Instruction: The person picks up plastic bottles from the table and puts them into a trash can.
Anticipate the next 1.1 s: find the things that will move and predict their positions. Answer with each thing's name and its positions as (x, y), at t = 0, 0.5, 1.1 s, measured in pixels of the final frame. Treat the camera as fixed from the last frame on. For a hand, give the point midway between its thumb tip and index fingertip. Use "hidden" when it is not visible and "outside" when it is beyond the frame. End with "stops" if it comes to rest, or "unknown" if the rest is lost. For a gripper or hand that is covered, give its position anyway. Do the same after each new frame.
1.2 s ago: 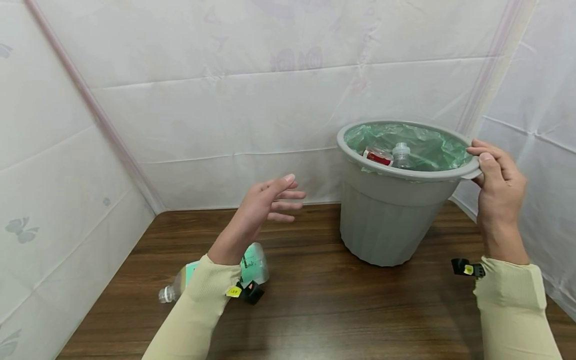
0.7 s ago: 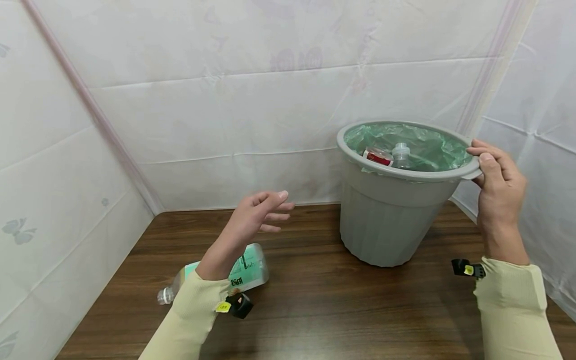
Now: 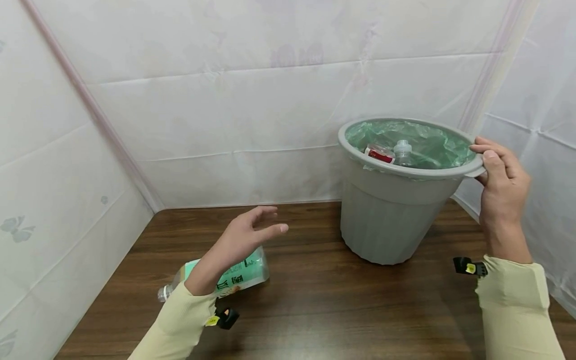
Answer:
left hand: (275, 219) (262, 239) unknown

